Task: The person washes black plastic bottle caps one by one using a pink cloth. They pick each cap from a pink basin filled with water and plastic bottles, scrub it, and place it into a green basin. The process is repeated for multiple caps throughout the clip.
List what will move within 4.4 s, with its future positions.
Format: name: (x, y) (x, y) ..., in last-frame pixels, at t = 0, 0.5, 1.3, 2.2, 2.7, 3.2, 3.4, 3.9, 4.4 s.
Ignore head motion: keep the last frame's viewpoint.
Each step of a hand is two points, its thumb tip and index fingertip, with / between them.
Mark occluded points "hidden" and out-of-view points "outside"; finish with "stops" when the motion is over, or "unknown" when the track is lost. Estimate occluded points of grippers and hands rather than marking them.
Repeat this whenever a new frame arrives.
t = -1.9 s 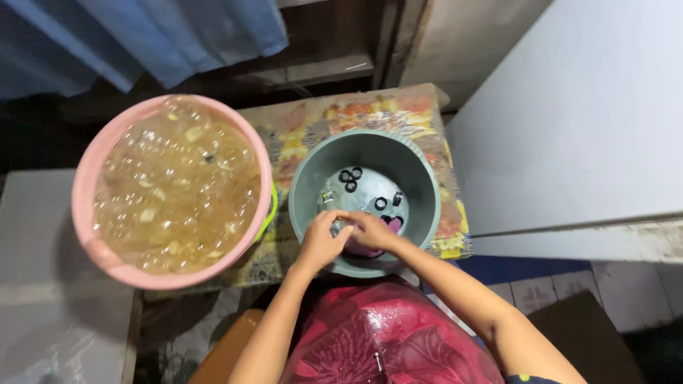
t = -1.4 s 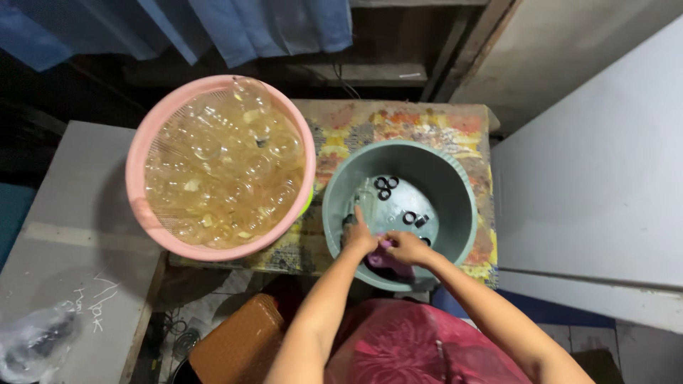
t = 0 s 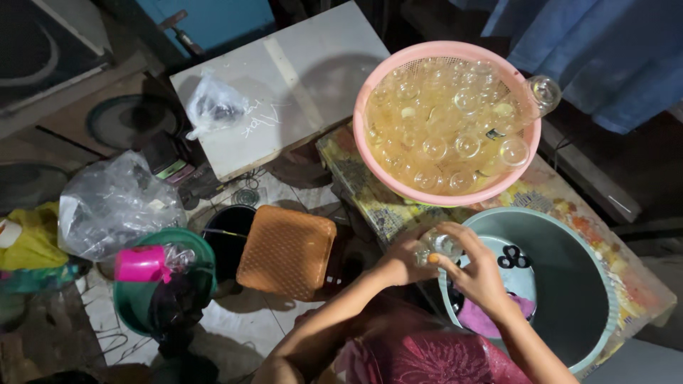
pink cloth: (491, 316) (491, 316) (491, 316) (485, 328) (534, 320) (527, 334) (500, 307) (514, 298) (489, 321)
clear plastic bottle: (439, 246) (420, 222) (463, 97) (451, 94) stops
left hand: (438, 276)/(437, 226) (422, 244)/(425, 211) (413, 167)/(413, 152) (453, 263)/(463, 256) (426, 292)/(435, 282) (437, 300)/(435, 299) (415, 298)/(421, 293) (485, 241)/(484, 250) (477, 267)/(476, 268)
right hand: (433, 259)/(441, 230) (435, 262)/(442, 231) (450, 97)/(485, 65) (490, 308)/(504, 286) (524, 308)/(535, 313) (536, 332)/(555, 327) (494, 296)/(511, 288) (486, 273)/(499, 271) (462, 299)/(474, 291)

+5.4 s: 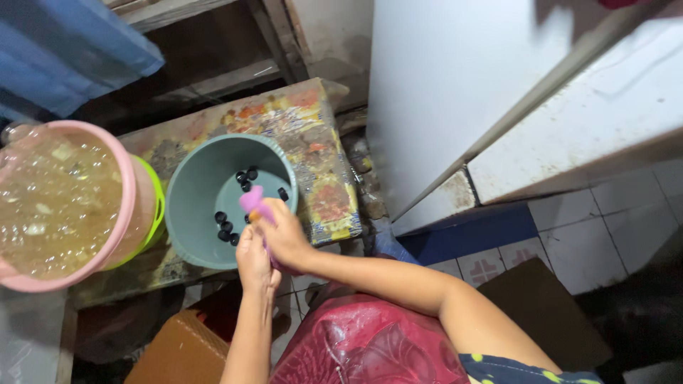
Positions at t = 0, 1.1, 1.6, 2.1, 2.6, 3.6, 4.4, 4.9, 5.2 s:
ribbed clear plastic bottle: hidden hidden hidden hidden hidden hidden (402, 242) (372, 286) (287, 283)
left hand: (259, 226)/(265, 219) (355, 248)/(345, 226) (386, 252)/(380, 232) (373, 217)/(369, 203) (378, 225)/(376, 204) (380, 228)/(381, 214) (389, 236)/(392, 222) (294, 256)/(320, 240) (267, 302)/(287, 263)
right hand: (257, 213)/(257, 203) (359, 227)/(358, 212) (382, 232)/(383, 214) (363, 198)/(366, 181) (352, 195)/(357, 181) (354, 191)/(358, 183) (409, 219)/(413, 214) (382, 201)/(369, 204) (309, 204)/(290, 183)

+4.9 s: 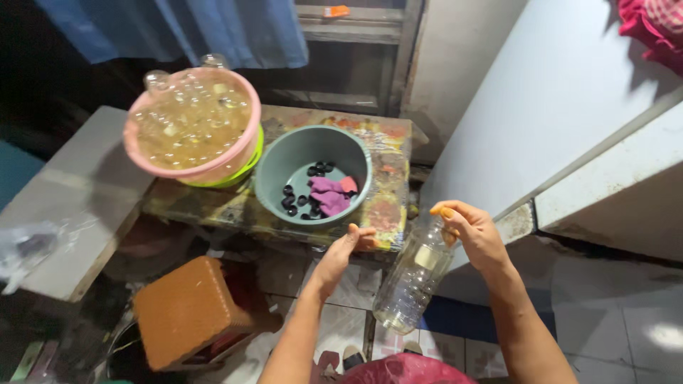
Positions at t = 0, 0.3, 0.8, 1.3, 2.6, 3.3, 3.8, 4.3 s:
pink cloth: (332, 194) (332, 194) (332, 194) (341, 204) (349, 157) (303, 157) (302, 152) (321, 176)
ribbed clear plastic bottle: (414, 275) (346, 242) (293, 176) (263, 169) (294, 154) (197, 144) (190, 136) (190, 136)
left hand: (357, 229)/(377, 232) (331, 246)/(350, 232) (276, 190)/(311, 193) (263, 178)/(280, 179) (318, 156)/(330, 160) (241, 173)/(232, 136) (288, 156)/(291, 141) (316, 172)/(327, 172)
right hand: (447, 212)/(434, 212) (395, 186)/(384, 169) (316, 174)/(309, 163) (320, 210)/(333, 185) (343, 139)/(324, 140) (297, 145)/(298, 143) (307, 140)/(306, 138) (316, 180)/(323, 169)

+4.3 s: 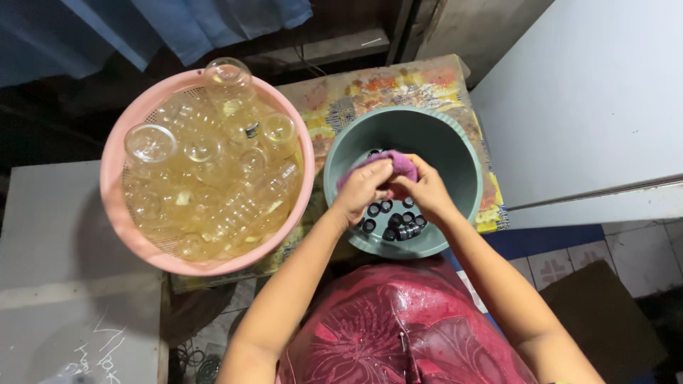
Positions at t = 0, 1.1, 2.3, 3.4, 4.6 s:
pink cloth: (386, 167) (409, 190) (388, 170) (392, 208) (383, 215)
black bottle cap: hidden (372, 188) hidden (256, 163) (256, 163)
left hand: (390, 169)/(400, 163) (366, 174)/(379, 177) (385, 181)/(386, 185) (376, 207)/(375, 207) (370, 185)/(369, 173)
right hand: (393, 179)/(391, 160) (412, 173)/(410, 166) (394, 150)/(387, 163) (383, 213)/(382, 205) (378, 187)/(369, 186)

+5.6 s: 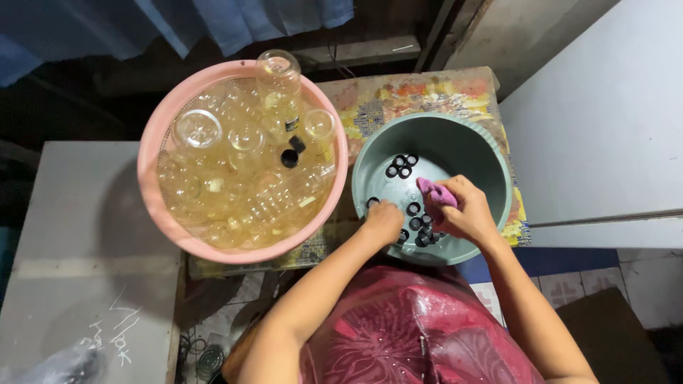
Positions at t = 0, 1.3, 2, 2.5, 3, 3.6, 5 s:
pink cloth: (438, 201) (407, 201) (413, 187) (392, 222) (402, 200) (404, 192) (399, 227)
black bottle cap: hidden (390, 193) (397, 179) hidden hidden hidden hidden
black bottle cap: hidden hidden hidden hidden (382, 179) (389, 179) (287, 149)
left hand: (394, 227)/(394, 222) (393, 182)/(396, 182) (390, 184)/(390, 182) (315, 159)/(312, 150) (379, 179)/(374, 165) (392, 175)/(389, 172) (303, 155)/(299, 149)
right hand: (449, 209)/(435, 187) (415, 210)/(399, 193) (413, 171)/(406, 165) (381, 216)/(387, 214) (388, 194)/(383, 183) (390, 193)/(391, 182) (387, 228)/(375, 217)

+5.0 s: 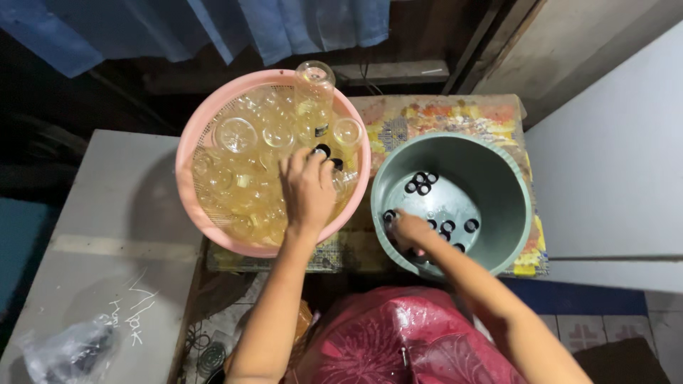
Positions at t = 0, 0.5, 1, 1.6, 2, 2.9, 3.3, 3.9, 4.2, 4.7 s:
pink cloth: (414, 245) (421, 215) (410, 224) (418, 192) (415, 222) (419, 258) (418, 226) (429, 218) (421, 196) (454, 233)
black bottle cap: hidden hidden (390, 212) (398, 196) (411, 185) (301, 170) (301, 170) (301, 170) (301, 170) hidden
black bottle cap: hidden hidden hidden hidden hidden (393, 227) (401, 197) (417, 194) (405, 196) hidden
left hand: (329, 163)/(326, 157) (382, 194)/(382, 188) (391, 215)/(389, 209) (391, 182)/(403, 185) (409, 188)/(412, 178) (373, 201)/(374, 191) (395, 205)/(392, 192) (410, 195)/(416, 184) (408, 191)/(414, 181) (339, 170)/(337, 154)
right hand: (403, 245)/(391, 233) (404, 204)/(405, 193) (400, 218)/(396, 207) (424, 207)/(421, 190) (418, 208)/(410, 203) (394, 242)/(388, 238) (405, 214)/(396, 201) (421, 192)/(414, 192) (415, 201)/(413, 198) (417, 218)/(414, 218)

